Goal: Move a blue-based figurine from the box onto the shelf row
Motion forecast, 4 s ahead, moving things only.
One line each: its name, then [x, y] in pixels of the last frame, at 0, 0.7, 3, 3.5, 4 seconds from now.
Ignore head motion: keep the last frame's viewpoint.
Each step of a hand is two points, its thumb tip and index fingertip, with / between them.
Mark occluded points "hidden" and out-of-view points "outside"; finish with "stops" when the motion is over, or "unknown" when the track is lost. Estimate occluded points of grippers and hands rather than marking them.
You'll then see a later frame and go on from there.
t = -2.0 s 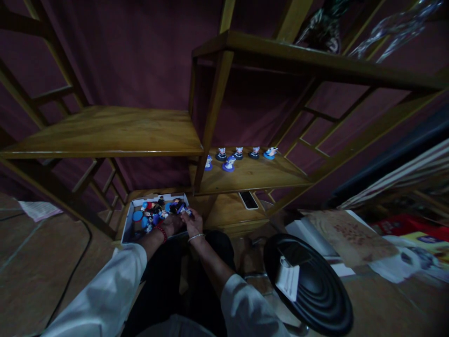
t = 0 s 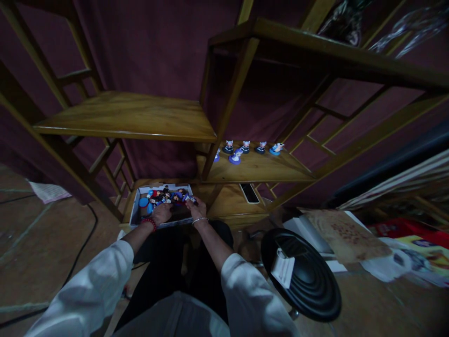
white figurine with blue base: [191, 200] [189, 201] hidden [182, 206] [179, 209]
left hand: [172, 211]/[175, 210] [173, 213]/[181, 211] [163, 200]/[161, 203] [159, 201]/[157, 202] [160, 202]/[158, 202]

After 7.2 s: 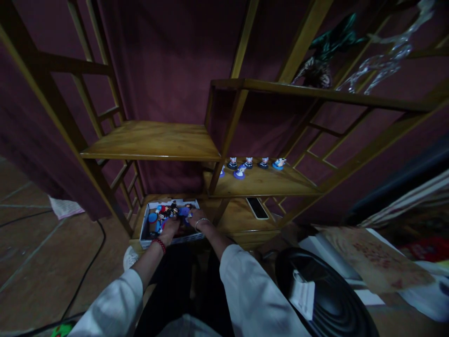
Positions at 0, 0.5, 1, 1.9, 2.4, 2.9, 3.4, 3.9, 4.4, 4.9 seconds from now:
white figurine with blue base: [189, 216] [191, 217] [193, 219] [196, 220] [200, 223] [206, 223] [217, 223] [234, 221] [249, 221] [262, 219]
left hand: [180, 220]/[183, 221] [184, 217]/[185, 218] [187, 220]/[188, 220] [192, 224]/[192, 219] [198, 229]/[199, 222] [205, 230]/[204, 222] [214, 230]/[213, 222] [232, 227]/[232, 223] [244, 229]/[241, 219] [255, 229]/[255, 219]
right hand: [188, 219]/[188, 215] [189, 220]/[187, 214] [192, 222]/[190, 217] [198, 223]/[194, 213] [203, 223]/[199, 215] [210, 224]/[206, 215] [220, 226]/[218, 214] [233, 230]/[235, 213] [248, 230]/[251, 211] [262, 228]/[265, 206]

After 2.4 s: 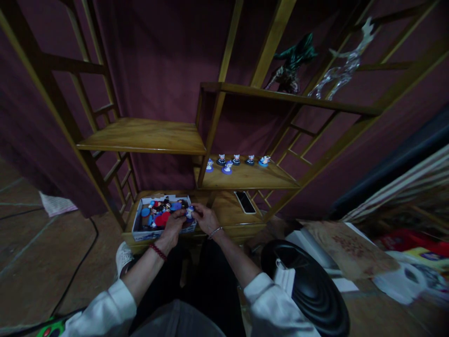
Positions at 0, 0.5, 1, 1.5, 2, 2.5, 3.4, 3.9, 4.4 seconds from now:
white figurine with blue base: [189, 213] [195, 213] [205, 212] [219, 210] [233, 210] [244, 207] [257, 177] [249, 170] [245, 167]
left hand: [188, 218]/[188, 212] [194, 219]/[193, 212] [202, 219]/[201, 212] [217, 214]/[217, 211] [227, 216]/[226, 207] [237, 215]/[238, 207] [250, 196]/[256, 186] [249, 189]/[250, 177] [251, 185]/[249, 176]
right hand: [192, 214]/[189, 206] [199, 214]/[195, 206] [207, 215]/[206, 204] [219, 218]/[221, 203] [231, 218]/[235, 201] [243, 215]/[247, 197] [255, 182]/[261, 169] [247, 174]/[253, 159] [244, 172]/[252, 154]

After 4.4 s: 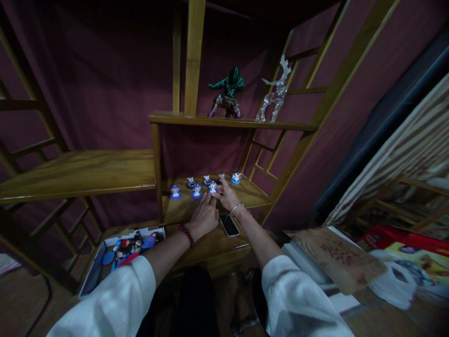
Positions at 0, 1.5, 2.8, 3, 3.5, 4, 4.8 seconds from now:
left hand: [217, 210]/[216, 199] [219, 209]/[216, 200] [219, 210]/[214, 198] [219, 210]/[215, 198] [219, 210]/[214, 198] [219, 210]/[215, 198] [208, 228]/[218, 223]
right hand: [213, 194]/[218, 174] [214, 193]/[214, 183] [217, 192]/[216, 183] [217, 192]/[215, 183] [216, 193]/[214, 185] [216, 192]/[215, 184] [217, 200]/[214, 199]

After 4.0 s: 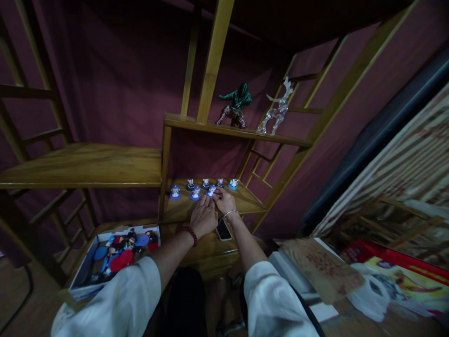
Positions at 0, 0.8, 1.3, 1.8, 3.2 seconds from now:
left hand: [217, 212]/[213, 200] [206, 228]/[216, 224] [181, 253]/[191, 243] [141, 269]/[147, 263] [112, 257]/[115, 252]
right hand: [214, 195]/[213, 187] [216, 202]/[213, 201] [180, 232]/[176, 230] [142, 251]/[137, 251] [128, 264]/[126, 263]

